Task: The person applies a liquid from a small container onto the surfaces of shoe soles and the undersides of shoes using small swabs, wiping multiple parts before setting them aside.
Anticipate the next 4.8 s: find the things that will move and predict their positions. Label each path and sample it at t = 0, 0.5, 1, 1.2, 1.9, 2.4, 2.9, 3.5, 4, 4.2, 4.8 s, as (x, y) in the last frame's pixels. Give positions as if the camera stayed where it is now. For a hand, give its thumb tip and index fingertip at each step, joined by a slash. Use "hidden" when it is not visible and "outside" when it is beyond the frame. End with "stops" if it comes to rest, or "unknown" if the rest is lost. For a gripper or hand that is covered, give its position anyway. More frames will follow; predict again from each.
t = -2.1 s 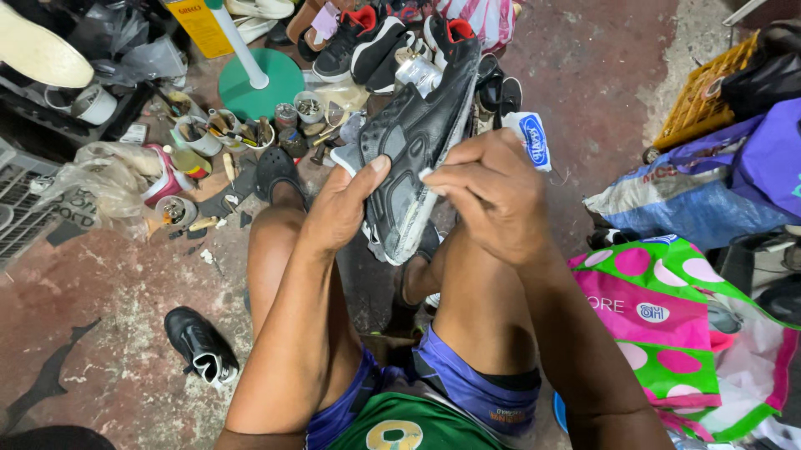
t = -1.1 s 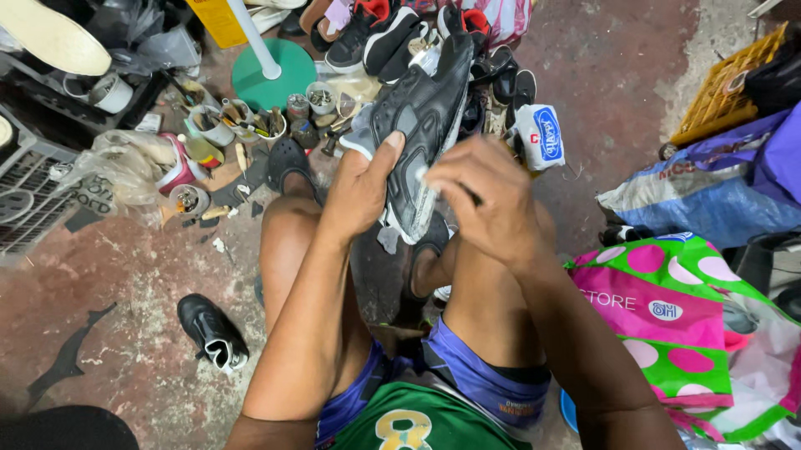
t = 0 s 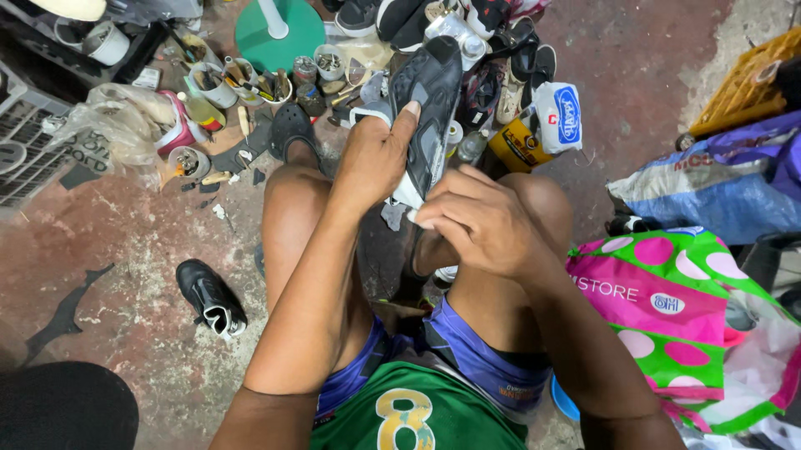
black and grey Nike sneaker: (423, 119) (460, 126) (435, 143) (433, 141) (453, 147) (447, 144) (444, 145) (436, 162) (422, 178) (436, 172) (448, 176)
small white cotton swab: (414, 217) (503, 154) (475, 148) (465, 175) (520, 154) (479, 177) (502, 157) (481, 142) (448, 166) (500, 163) (490, 176)
left hand: (415, 104)/(400, 145) (453, 200)/(459, 153) (442, 124)/(437, 141) (437, 120)/(436, 133) (459, 198)/(469, 148) (456, 186)/(464, 163) (442, 180)/(449, 154) (449, 144)/(455, 129) (432, 139)/(437, 121) (411, 122)/(420, 124) (431, 136)/(441, 127)
right hand: (432, 219)/(424, 216) (521, 160)/(518, 149) (479, 157)/(485, 152) (471, 175)/(477, 172) (536, 163)/(537, 153) (481, 175)/(486, 168) (515, 158)/(513, 153) (492, 153)/(497, 137) (460, 177)/(461, 172) (511, 163)/(510, 162) (501, 177)/(501, 171)

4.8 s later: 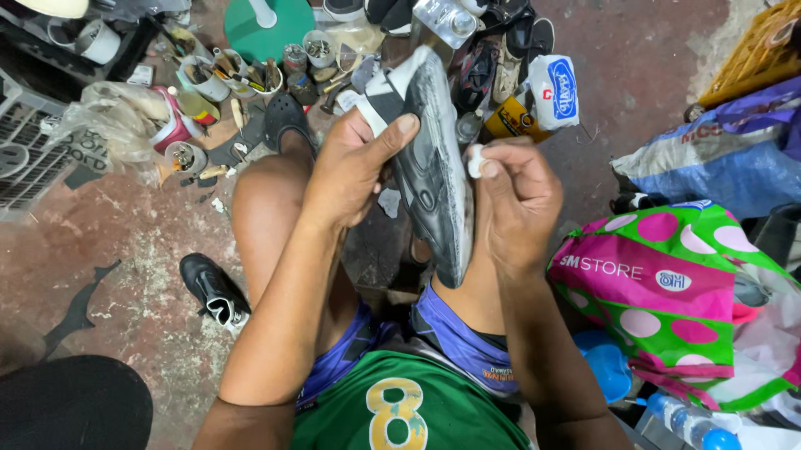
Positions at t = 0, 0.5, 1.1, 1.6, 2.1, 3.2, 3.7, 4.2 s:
black and grey Nike sneaker: (432, 162) (422, 171) (411, 155) (461, 126) (507, 112) (398, 97) (386, 111) (397, 108)
small white cotton swab: (474, 160) (432, 176) (458, 203) (495, 162) hidden (406, 158) (391, 185) (409, 146)
left hand: (411, 122)/(422, 112) (412, 123)/(422, 111) (378, 94)/(392, 86) (453, 74)/(411, 92) (523, 49)/(502, 21) (380, 90)/(402, 78) (365, 86)/(398, 96) (373, 102)/(403, 98)
right hand: (485, 161)/(485, 155) (441, 182)/(439, 175) (471, 197)/(462, 200) (508, 168)/(500, 158) (517, 156)/(494, 135) (415, 162)/(412, 157) (408, 184)/(397, 182) (424, 140)/(417, 133)

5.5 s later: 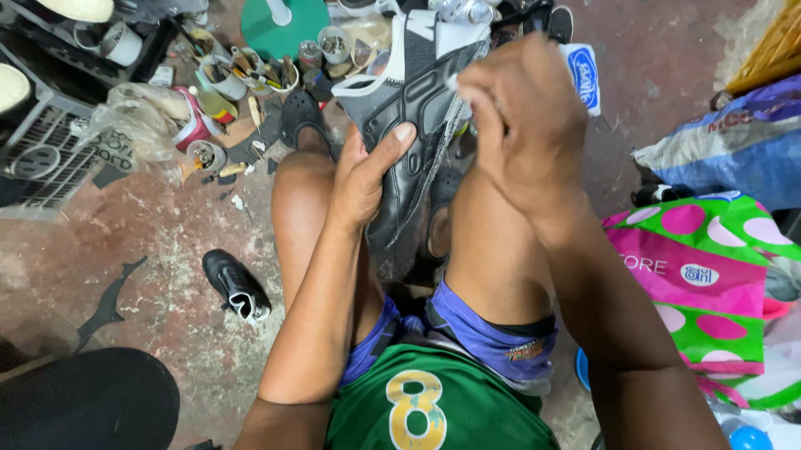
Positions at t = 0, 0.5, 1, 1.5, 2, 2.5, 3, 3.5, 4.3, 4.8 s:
black and grey Nike sneaker: (413, 115) (402, 120) (401, 122) (408, 123) (399, 117) (419, 109) (478, 90) (458, 83) (404, 90) (386, 97)
small white cotton swab: (453, 82) (391, 187) (382, 227) (380, 201) (372, 233) (419, 148) (571, 95) (542, 85) (490, 127) (435, 151)
left hand: (408, 134)/(398, 84) (380, 100)/(411, 104) (376, 97)/(417, 111) (383, 98)/(418, 110) (371, 89)/(416, 107) (388, 92)/(422, 106) (407, 89)/(410, 49) (402, 64)/(463, 36) (358, 70)/(407, 46) (353, 80)/(372, 71)
right hand: (468, 97)/(470, 92) (403, 189)/(399, 183) (394, 228)/(385, 224) (395, 201)/(386, 203) (392, 231)/(383, 232) (429, 149)/(428, 147) (587, 96)/(584, 91) (562, 91)/(561, 83) (493, 136)/(504, 128) (445, 157)/(444, 150)

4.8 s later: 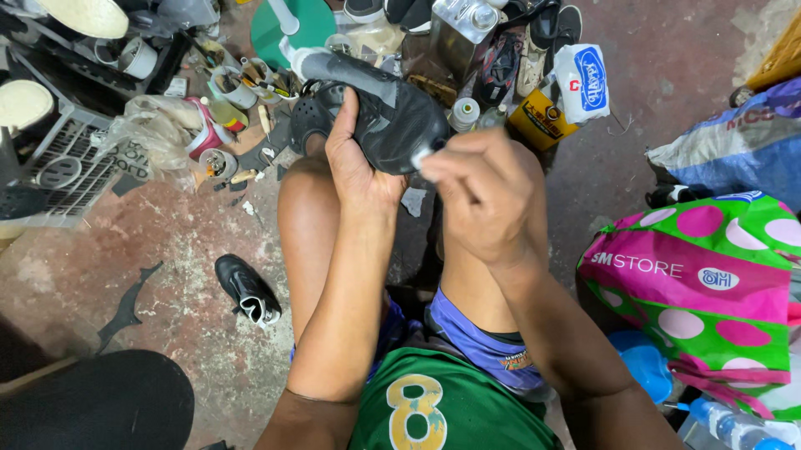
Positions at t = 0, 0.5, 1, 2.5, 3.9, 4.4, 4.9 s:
black and grey Nike sneaker: (379, 106) (378, 106) (381, 107) (337, 108) (385, 105) (381, 102) (419, 96)
small white cotton swab: (422, 159) (476, 131) (410, 176) (428, 148) (393, 114) (423, 103) (452, 92)
left hand: (346, 91)/(365, 81) (347, 90)/(377, 76) (352, 90)/(376, 77) (341, 104)/(331, 88) (356, 145)/(367, 98) (371, 143)/(385, 115) (421, 133)/(374, 95)
right hand: (432, 164)/(431, 158) (490, 128)/(495, 122) (416, 181)/(425, 171) (442, 151)/(444, 144) (401, 113)/(400, 105) (380, 117)/(378, 113) (443, 95)/(451, 93)

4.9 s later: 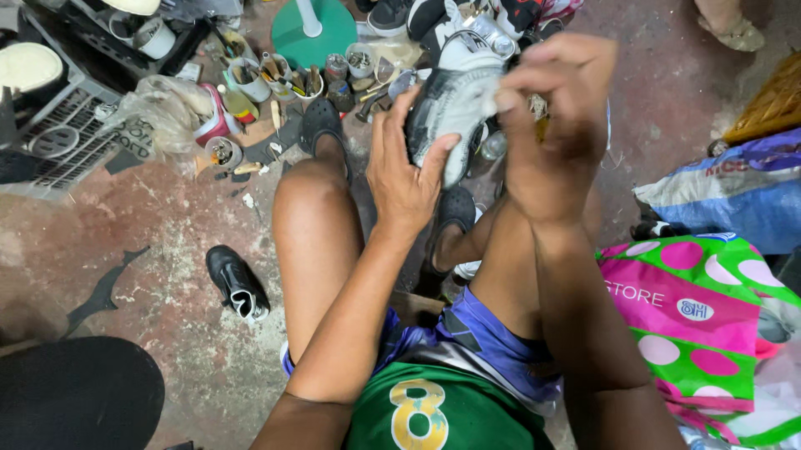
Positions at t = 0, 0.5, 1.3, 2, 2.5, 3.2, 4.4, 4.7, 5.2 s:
black and grey Nike sneaker: (454, 103) (458, 163) (434, 117) (421, 183) (406, 157) (361, 136) (336, 160) (342, 172) (285, 177)
small white cotton swab: (493, 100) (480, 114) (462, 133) (439, 125) (410, 188) (405, 181) (403, 185) (370, 159) (413, 175)
left hand: (452, 138)/(411, 97) (432, 130)/(448, 110) (434, 97)/(417, 97) (424, 100)/(424, 95) (384, 83)/(397, 83) (310, 82)/(333, 70) (271, 112)/(298, 98) (280, 121)/(300, 109) (194, 162)/(227, 108)
right hand: (484, 102)/(493, 101) (487, 118)/(494, 110) (470, 122)/(469, 117) (450, 128)/(447, 124) (421, 193)/(418, 189) (413, 182)/(410, 176) (412, 180)/(404, 175) (378, 162)/(378, 155) (419, 170)/(416, 167)

